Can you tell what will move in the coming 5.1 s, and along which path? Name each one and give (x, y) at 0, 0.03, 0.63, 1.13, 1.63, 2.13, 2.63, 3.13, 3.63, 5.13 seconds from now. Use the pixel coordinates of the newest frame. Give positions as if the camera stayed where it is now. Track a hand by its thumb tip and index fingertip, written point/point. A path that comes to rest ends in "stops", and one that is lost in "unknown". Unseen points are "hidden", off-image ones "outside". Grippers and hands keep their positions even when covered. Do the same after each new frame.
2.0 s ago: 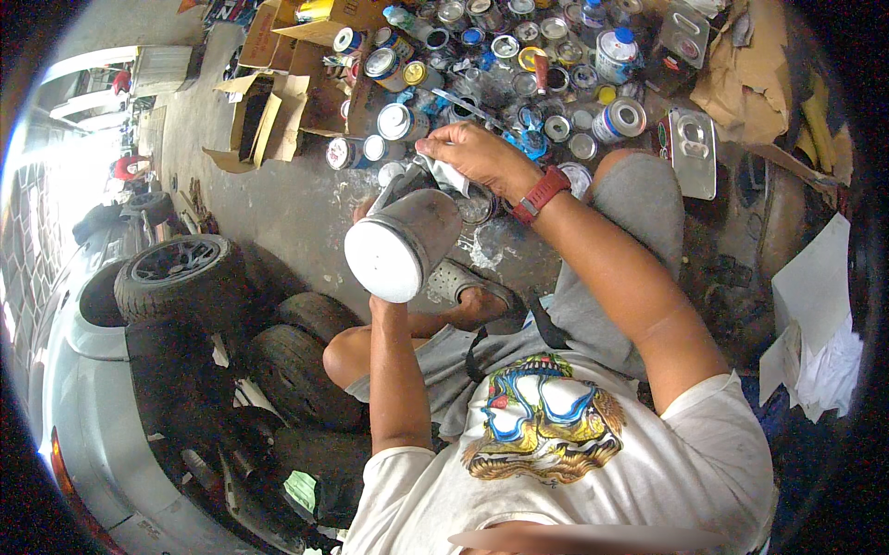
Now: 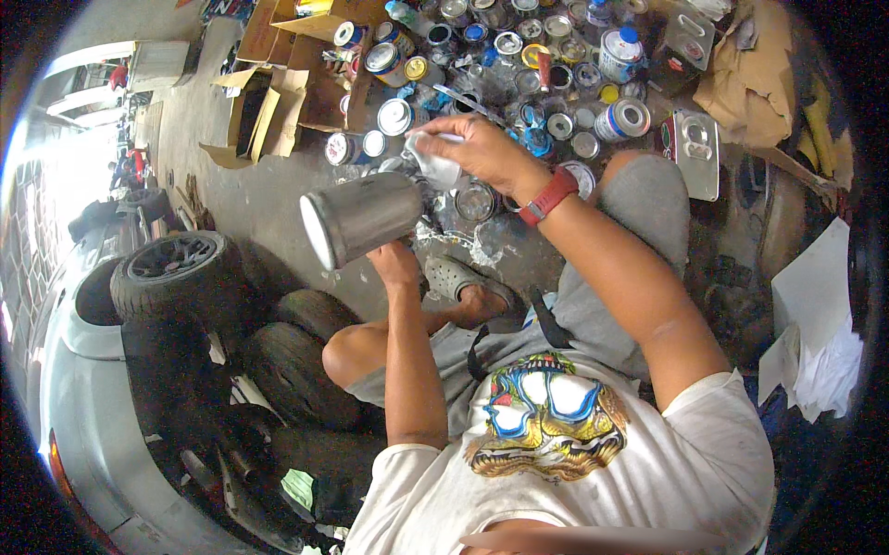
spray gun with metal cup and white lid: (367, 216) (372, 216) (383, 210) (380, 211) (374, 218) (396, 208) (387, 204) (382, 214) stops
paint-stained white rag: (436, 162) (437, 162) (445, 141) (442, 150) (443, 141) (441, 151) (438, 138) (448, 148) (441, 145) (436, 154)
left hand: (375, 217)/(384, 209) (376, 216)/(385, 207) (395, 219)/(388, 212) (381, 217)/(379, 207) (384, 223)/(376, 209) (400, 221)/(392, 206) (400, 221)/(394, 205) (391, 221)/(396, 215) stops
right hand: (425, 132)/(422, 130) (421, 141)/(420, 134) (433, 114)/(435, 115) (422, 124)/(423, 137) (426, 117)/(436, 135) (415, 156)/(434, 150) (417, 147)/(436, 135) (422, 123)/(431, 121) (416, 138)/(424, 130) (419, 136)/(423, 139)

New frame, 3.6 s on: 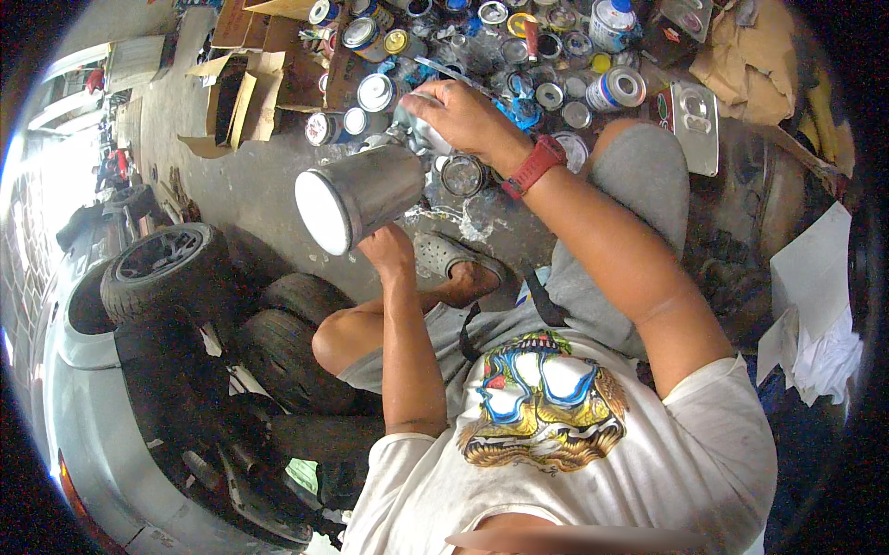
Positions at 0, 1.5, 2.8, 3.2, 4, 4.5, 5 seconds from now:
spray gun with metal cup and white lid: (364, 196) (365, 198) (357, 200) (361, 195) (366, 194) (372, 193) (386, 187)
paint-stained white rag: (424, 125) (418, 134) (415, 121) (414, 129) (420, 123) (420, 123) (434, 100)
left hand: (371, 203)/(373, 194) (371, 209)/(367, 198) (369, 210)/(367, 200) (369, 203)/(369, 198) (373, 198)/(371, 196) (381, 199)/(381, 194) (390, 205)/(415, 209)
right hand: (396, 119)/(404, 110) (398, 117)/(404, 120) (399, 135)/(405, 119) (397, 134)/(403, 117) (406, 137)/(408, 121) (408, 137)/(414, 121) (414, 93)/(423, 82)

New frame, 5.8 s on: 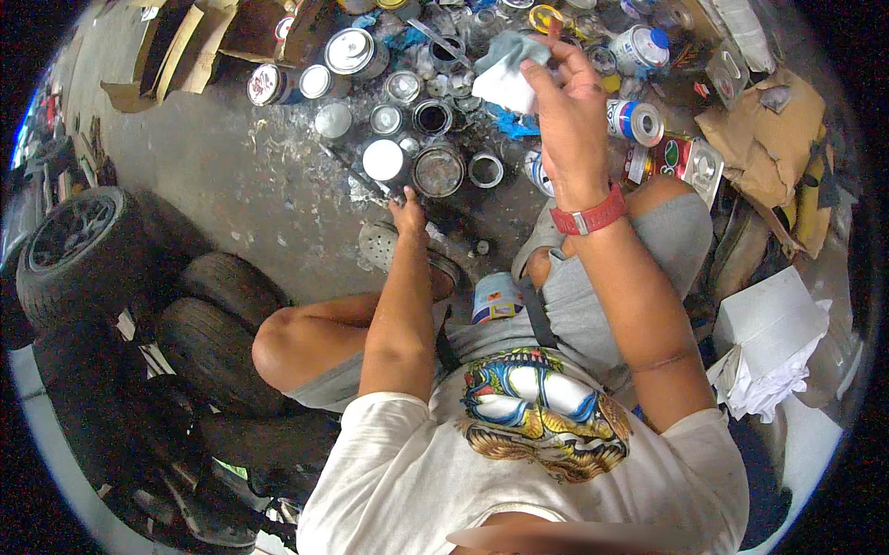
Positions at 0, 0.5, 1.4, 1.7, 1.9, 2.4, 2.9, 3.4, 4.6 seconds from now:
paint-stained white rag: (508, 74) (395, 170) (361, 171) (365, 153) (363, 146) (397, 145) (301, 148) (361, 161) (352, 139)
long flat metal mixing stick: (444, 44) (444, 44) (452, 44) (446, 54) (405, 57) (383, 119) (453, 192) (389, 98) (467, 111)
left hand: (412, 187)/(393, 198) (371, 174)/(392, 160) (365, 175)/(357, 151) (361, 157)/(358, 134) (360, 149)/(357, 126) (404, 158)/(400, 135) (306, 149)/(311, 140) (353, 193)/(361, 138) (345, 168)/(337, 123)
right hand: (521, 66)/(528, 43) (423, 158)/(417, 139) (478, 71)/(483, 65) (467, 84)/(474, 79) (453, 113)/(451, 104) (441, 179)/(439, 178) (500, 271)/(498, 260) (439, 210)/(432, 207) (500, 247)/(482, 238)

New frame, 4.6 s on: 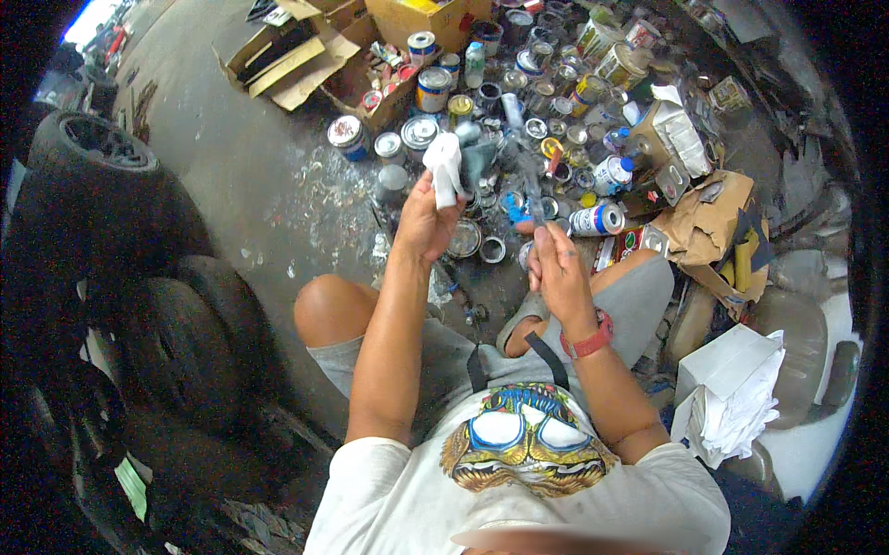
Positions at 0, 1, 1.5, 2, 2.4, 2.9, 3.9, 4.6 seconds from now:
paint-stained white rag: (453, 164) (445, 184) (411, 173) (453, 177) (456, 181) (448, 185) (446, 160) (471, 191)
long flat metal mixing stick: (525, 164) (447, 198) (480, 232) (472, 167) (456, 183) (451, 195) (512, 188) (459, 174)
left hand: (444, 178)/(444, 153) (441, 178)/(442, 177) (423, 168)/(422, 162) (457, 181)/(457, 173) (454, 184)/(458, 184) (441, 177)/(446, 177) (426, 163)/(437, 156) (464, 186)/(469, 187)
right hand: (535, 239)/(518, 244) (475, 239)/(472, 260) (520, 279)/(516, 295) (497, 224)/(493, 226) (481, 226)/(481, 232) (479, 241)/(480, 243) (528, 261)/(524, 248) (486, 233)/(485, 258)

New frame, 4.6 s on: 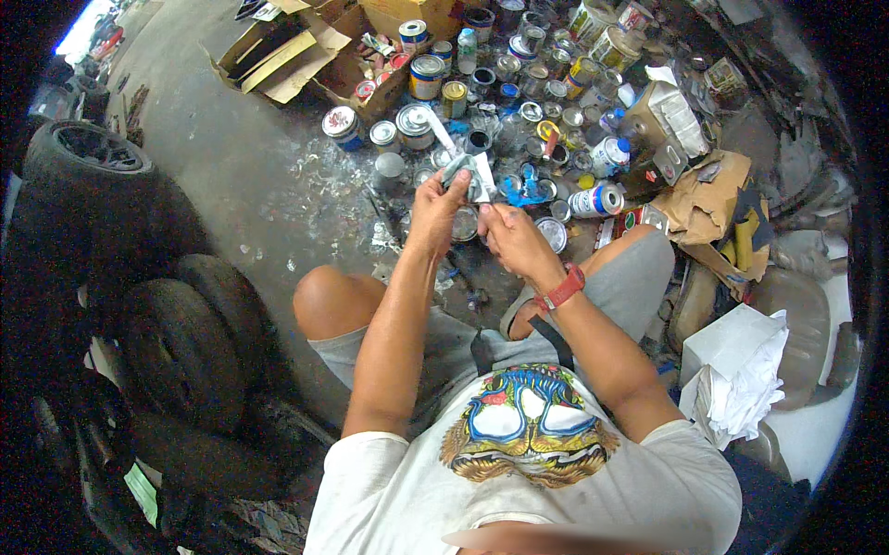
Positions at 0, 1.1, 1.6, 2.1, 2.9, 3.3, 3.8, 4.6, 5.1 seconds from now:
paint-stained white rag: (468, 173) (442, 170) (401, 171) (421, 169) (421, 174) (462, 172) (473, 180) (445, 164) (453, 165)
long flat metal mixing stick: (456, 157) (473, 203) (460, 227) (461, 216) (504, 216) (510, 200) (498, 196) (527, 176) (476, 210)
left hand: (461, 168)/(467, 170) (447, 166)/(451, 164) (388, 162)/(400, 163) (422, 164)/(429, 165) (417, 163)/(423, 166) (455, 177)/(456, 178) (465, 185)/(469, 175) (436, 166)/(437, 162) (449, 172)/(447, 178)
right hand: (485, 215)/(485, 240) (498, 237)/(502, 237) (509, 267)/(515, 265) (486, 239)/(480, 263) (535, 276)/(527, 303) (547, 250)/(524, 276) (519, 241)/(522, 241) (540, 246)/(545, 242) (498, 249)/(506, 247)

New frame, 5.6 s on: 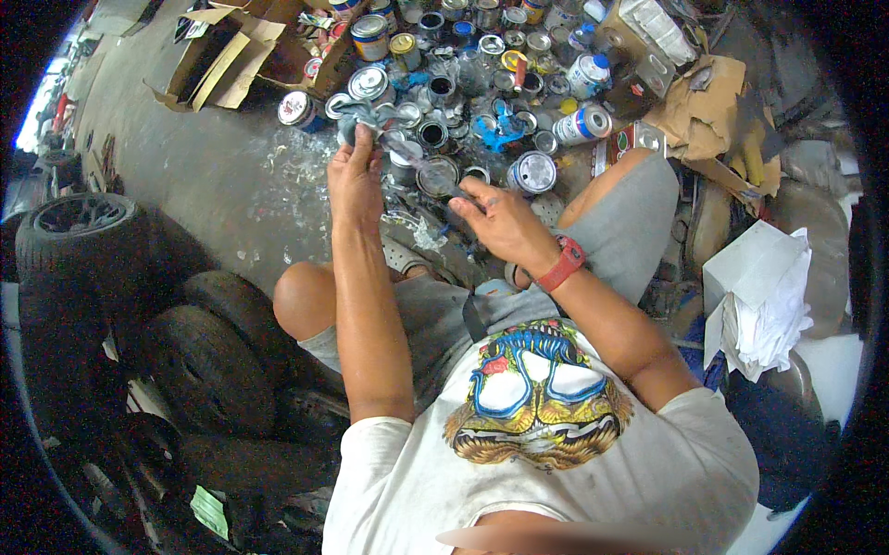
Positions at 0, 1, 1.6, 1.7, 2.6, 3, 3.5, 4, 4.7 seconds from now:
paint-stained white rag: (367, 118) (403, 135) (374, 135) (371, 140) (414, 149) (455, 103) (470, 104) stops
long flat metal mixing stick: (420, 164) (437, 143) (431, 186) (439, 194) hidden hidden hidden (668, 43) (610, 46)
left hand: (361, 126)/(374, 133) (390, 137)/(401, 125) (364, 136)/(366, 141) (346, 135)/(352, 141) (413, 157)/(398, 153) (439, 108)/(415, 112) (398, 205)/(381, 205) (440, 203)/(419, 182) (418, 218)/(415, 220)
right hand: (455, 205)/(465, 199) (465, 181)/(469, 174) (462, 219)/(469, 213) (479, 231)/(488, 227) (559, 57)/(552, 53) (569, 20)/(566, 8) (579, 12)/(578, 4) (621, 17)/(617, 16) (626, 29)/(629, 33)

